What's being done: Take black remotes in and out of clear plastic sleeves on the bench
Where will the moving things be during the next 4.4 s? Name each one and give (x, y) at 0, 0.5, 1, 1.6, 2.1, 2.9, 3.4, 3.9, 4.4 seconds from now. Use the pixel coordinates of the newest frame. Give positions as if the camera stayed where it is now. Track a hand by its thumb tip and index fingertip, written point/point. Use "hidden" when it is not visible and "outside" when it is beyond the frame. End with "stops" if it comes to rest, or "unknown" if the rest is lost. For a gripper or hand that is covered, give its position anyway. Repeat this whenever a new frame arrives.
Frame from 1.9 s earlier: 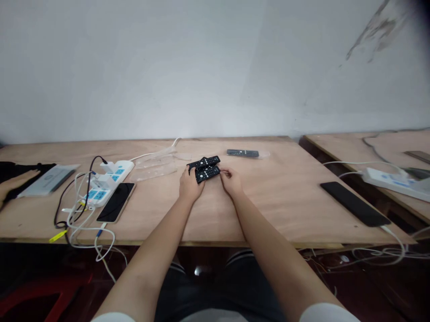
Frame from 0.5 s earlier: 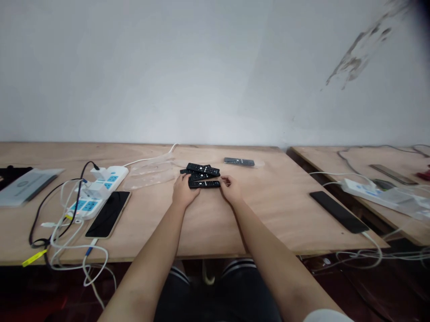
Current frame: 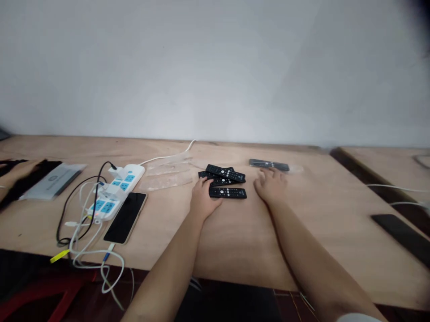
black remote control: (269, 165) (269, 165) (269, 165) (236, 181) (222, 184) stops
clear plastic sleeve: (274, 165) (274, 165) (275, 167) (243, 182) (226, 183) stops
left hand: (221, 198)/(214, 181) (225, 198)/(213, 182) (222, 195)/(212, 183) (211, 184)/(210, 185) (204, 183)/(203, 187) stops
right hand: (257, 178)/(260, 171) (260, 174)/(263, 166) (261, 168)/(264, 158) (239, 187)/(230, 177) (234, 189)/(239, 174) (243, 183)/(238, 182) (243, 187)/(236, 183) (246, 184)/(240, 183) (248, 182)/(243, 183)

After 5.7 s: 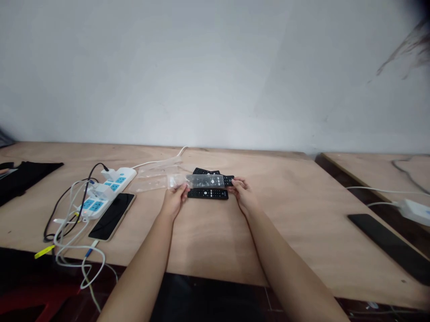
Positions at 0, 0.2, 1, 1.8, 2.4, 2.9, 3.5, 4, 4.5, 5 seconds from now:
clear plastic sleeve: (196, 182) (194, 179) (165, 173) (154, 179) stops
left hand: (188, 183)/(187, 187) (187, 181)/(186, 187) (163, 177)/(170, 175) (193, 186)/(192, 185) (202, 194)/(194, 181) (205, 202)/(194, 186) (203, 204)/(191, 188) (203, 204)/(192, 188) (201, 201)/(188, 186) (201, 201)/(189, 186)
right hand: (232, 180)/(235, 179) (232, 180)/(235, 175) (233, 178)/(235, 177) (225, 181)/(232, 184) (227, 182)/(229, 181) (223, 197)/(234, 182) (224, 205)/(235, 186) stops

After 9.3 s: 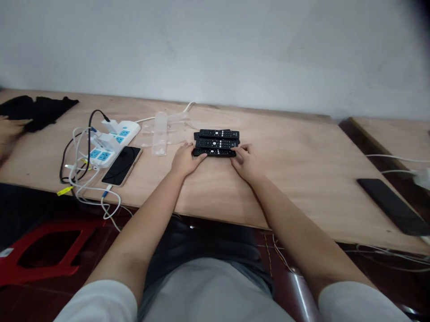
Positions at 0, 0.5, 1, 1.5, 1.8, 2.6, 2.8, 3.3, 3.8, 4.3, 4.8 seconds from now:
black remote control: (214, 152) (214, 153) (217, 156) (220, 156) (227, 148) (232, 145) (232, 145) (228, 150) (228, 150) (227, 154) (222, 156)
clear plastic sleeve: (164, 140) (164, 140) (164, 140) (164, 140) (164, 140) (172, 140) (178, 139) (181, 142) (192, 150) (194, 153) (195, 155)
left hand: (206, 154)/(200, 149) (205, 154)/(201, 149) (206, 152)/(201, 150) (202, 150)/(199, 148) (189, 149)/(186, 143) (187, 147)/(184, 141) (182, 145)/(184, 141) (185, 146)/(187, 144) (194, 153)/(197, 152) (198, 155)/(200, 153) (210, 162)/(212, 152)
right hand: (233, 157)/(230, 148) (229, 159)/(228, 155) (225, 163)/(225, 155) (234, 162)/(228, 150) (241, 158)/(236, 146) (242, 155)/(239, 144) (242, 156)/(239, 145) (241, 159)/(236, 148) (242, 159)/(237, 148) (240, 161)/(234, 151) (236, 163)/(230, 151)

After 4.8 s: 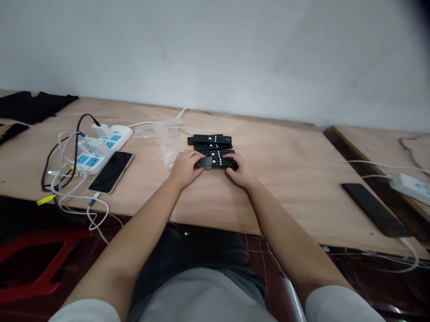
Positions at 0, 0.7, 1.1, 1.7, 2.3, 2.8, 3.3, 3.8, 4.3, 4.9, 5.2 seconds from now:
clear plastic sleeve: (188, 161) (197, 164) (202, 155) (204, 152) (209, 160) stops
left hand: (204, 168)/(205, 158) (210, 172)/(205, 161) (203, 167)/(191, 144) (197, 157)/(184, 144) (206, 165)/(201, 155) (207, 168)/(199, 159) stops
right hand: (229, 169)/(223, 157) (227, 170)/(220, 158) (230, 165)/(227, 153) (232, 164)/(228, 152) (230, 166)/(228, 152) (225, 160)/(232, 151) (226, 159)/(228, 160) (229, 157)/(231, 160) (231, 155)/(233, 158) (231, 154)/(233, 158) (226, 159)/(230, 158)

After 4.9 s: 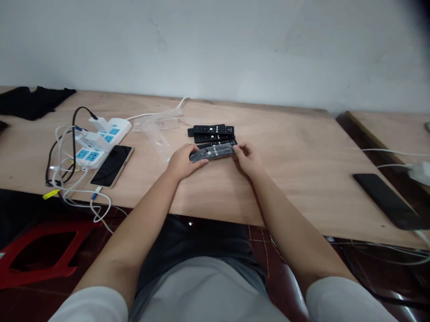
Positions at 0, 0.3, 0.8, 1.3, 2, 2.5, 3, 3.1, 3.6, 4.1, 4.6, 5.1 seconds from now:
black remote control: (211, 153) (210, 153) (210, 154) (209, 154) (208, 156) (208, 155) (207, 155) (208, 155) (208, 155) (227, 132) (241, 134) (244, 138)
clear plastic sleeve: (213, 152) (212, 153) (213, 153) (215, 154) (216, 155) (215, 155) (214, 154) (214, 154) (210, 155) (227, 132) (241, 134) (244, 138)
left hand: (206, 161)/(199, 153) (206, 160)/(199, 153) (206, 161)/(199, 152) (207, 163)/(199, 152) (206, 162)/(199, 152) (206, 162)/(198, 154) (207, 161)/(198, 153) (206, 160)/(198, 153) (208, 161)/(200, 152) (204, 156)/(195, 136) (207, 164)/(204, 150) (207, 164)/(205, 151)
right hand: (233, 145)/(235, 149) (227, 150)/(231, 149) (231, 147)/(232, 151) (235, 144)/(237, 149) (239, 143)/(242, 147) (236, 144)/(239, 148) (233, 148)/(237, 143) (232, 149)/(235, 142) (222, 159)/(216, 148) (237, 147)/(238, 135) (247, 144)/(250, 135) (247, 145)/(252, 138)

